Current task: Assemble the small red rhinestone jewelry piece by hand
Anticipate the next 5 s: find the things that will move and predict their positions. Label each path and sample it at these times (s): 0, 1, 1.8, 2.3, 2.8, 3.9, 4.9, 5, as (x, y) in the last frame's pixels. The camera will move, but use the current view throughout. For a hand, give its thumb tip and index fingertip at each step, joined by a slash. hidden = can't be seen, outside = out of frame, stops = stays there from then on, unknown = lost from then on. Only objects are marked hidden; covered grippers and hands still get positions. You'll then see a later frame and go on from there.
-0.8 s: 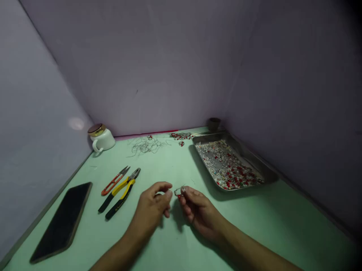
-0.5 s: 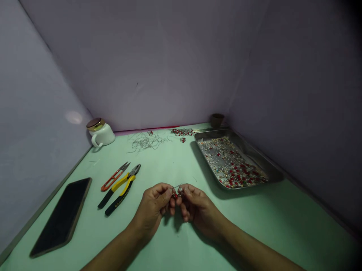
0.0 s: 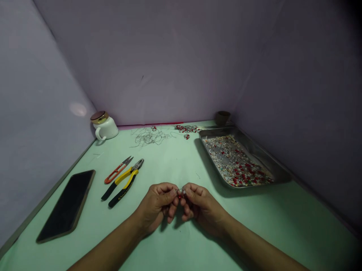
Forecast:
small red rhinestone jewelry piece: (180, 193) (179, 191) (178, 196) (181, 198) (181, 200) (181, 187) stops
left hand: (179, 189)/(180, 198) (180, 196)/(183, 191) (177, 197)/(188, 191) (177, 197)/(188, 191) (178, 203)/(190, 188) (181, 189)/(179, 191) (181, 192)/(182, 197) (180, 192)/(180, 200)
right hand: (183, 189)/(183, 197) (182, 194)/(180, 190) (180, 196)/(180, 196) (180, 197)/(175, 186) (181, 200)/(183, 196) (183, 187)/(181, 189) (184, 183)/(185, 189) (183, 183)/(184, 189)

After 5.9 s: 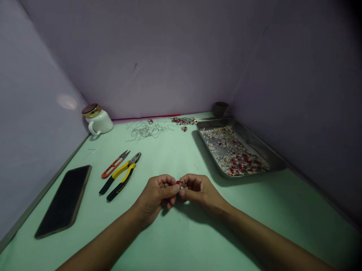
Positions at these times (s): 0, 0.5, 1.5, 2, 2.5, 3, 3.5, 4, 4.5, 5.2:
small red rhinestone jewelry piece: (180, 185) (180, 183) (184, 186) (184, 191) (181, 203) (181, 202) (182, 213) (182, 186) (183, 183) (180, 181)
left hand: (182, 187)/(178, 188) (180, 186)/(177, 189) (183, 189)/(182, 190) (184, 191)/(182, 191) (178, 203)/(179, 208) (181, 202)/(180, 204) (176, 215)/(178, 220) (175, 189)/(174, 189) (182, 189)/(183, 189) (178, 185)/(178, 191)
right hand: (178, 193)/(179, 188) (178, 189)/(179, 183) (184, 190)/(185, 184) (185, 196)/(185, 188) (180, 208)/(185, 198) (181, 207)/(185, 197) (182, 221)/(185, 208) (182, 188)/(185, 183) (182, 187)/(185, 182) (184, 177)/(182, 174)

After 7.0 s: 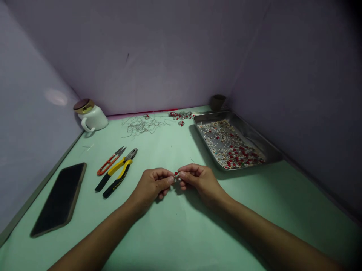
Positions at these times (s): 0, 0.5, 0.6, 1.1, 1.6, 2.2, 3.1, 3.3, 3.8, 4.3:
left hand: (176, 179)/(175, 180) (177, 176)/(175, 185) (176, 175)/(174, 184) (177, 174)/(171, 184) (179, 180)/(179, 186) (177, 172)/(174, 184) (174, 181)/(174, 180) (172, 185)/(170, 182) (174, 184)/(177, 185) (170, 184)/(177, 183)
right hand: (178, 174)/(179, 173) (176, 178)/(175, 173) (176, 178)/(175, 171) (174, 184)/(176, 172) (178, 184)/(183, 178) (178, 181)/(178, 176) (176, 184)/(176, 183) (175, 188)/(174, 187) (182, 182)/(178, 183) (178, 185)/(175, 185)

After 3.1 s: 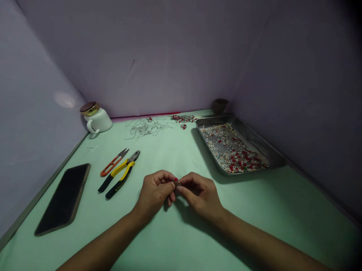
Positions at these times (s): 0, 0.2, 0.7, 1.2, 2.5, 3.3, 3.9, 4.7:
small red rhinestone jewelry piece: (176, 182) (175, 184) (179, 183) (176, 182) (178, 174) (176, 181) stops
right hand: (178, 187)/(178, 186) (177, 191)/(176, 190) (184, 185)/(181, 186) (180, 189)/(177, 188) (180, 177)/(180, 179) (177, 186)/(178, 187) (178, 183)/(181, 181) (180, 185)/(180, 184)

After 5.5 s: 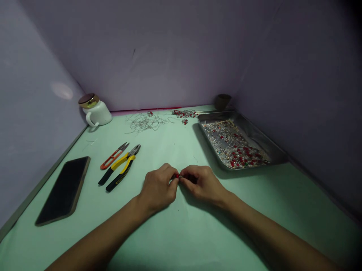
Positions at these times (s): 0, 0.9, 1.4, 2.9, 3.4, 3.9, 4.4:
small red rhinestone jewelry piece: (178, 176) (181, 168) (178, 176) (178, 176) (177, 170) stops
left hand: (176, 179)/(178, 180) (176, 176)/(179, 169) (176, 179)/(178, 182) (175, 179)/(176, 182) (179, 168)/(177, 179) (179, 172)/(176, 175) (176, 169)/(173, 179)
right hand: (183, 179)/(180, 181) (182, 171)/(183, 172) (179, 179)/(177, 168) (183, 180)/(179, 180) (179, 176)/(178, 171) (182, 173)/(179, 168) (182, 172)/(181, 169)

